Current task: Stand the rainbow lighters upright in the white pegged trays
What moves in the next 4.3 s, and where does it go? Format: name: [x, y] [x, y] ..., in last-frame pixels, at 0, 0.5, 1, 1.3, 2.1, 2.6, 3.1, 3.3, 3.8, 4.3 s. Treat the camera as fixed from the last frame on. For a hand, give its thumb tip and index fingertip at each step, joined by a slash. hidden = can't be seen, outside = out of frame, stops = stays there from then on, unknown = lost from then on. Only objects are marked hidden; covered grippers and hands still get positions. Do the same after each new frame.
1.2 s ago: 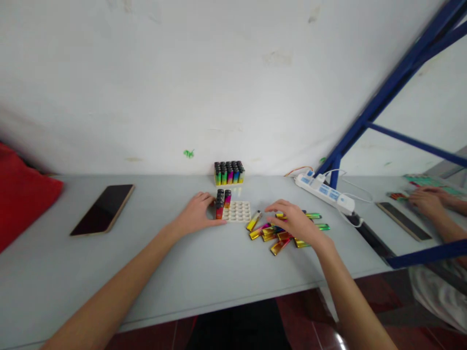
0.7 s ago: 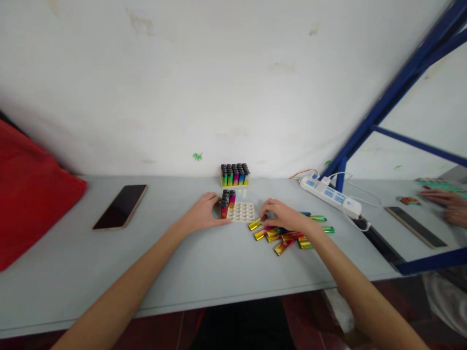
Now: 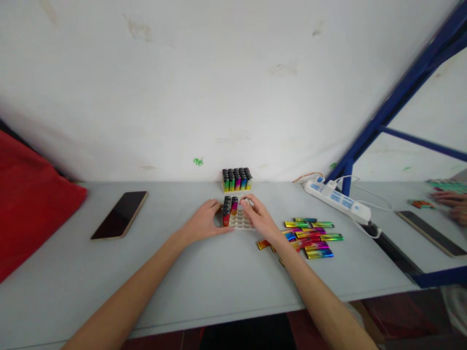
rainbow lighter: [248, 204] [252, 209] [242, 211] [237, 211] stops
pile of rainbow lighters: [306, 238] [306, 238] [306, 238] [306, 238] [295, 240] [285, 233] [283, 233] [283, 232] [285, 231] [285, 228]
right hand: [237, 199]/[241, 207] [239, 205]/[249, 217] [233, 207]/[244, 218] [233, 215]/[236, 217] [284, 232]/[286, 217] [269, 221]/[270, 209] [270, 226]/[272, 209] [269, 227]/[274, 208] [271, 222]/[273, 206] [283, 212]/[281, 200]

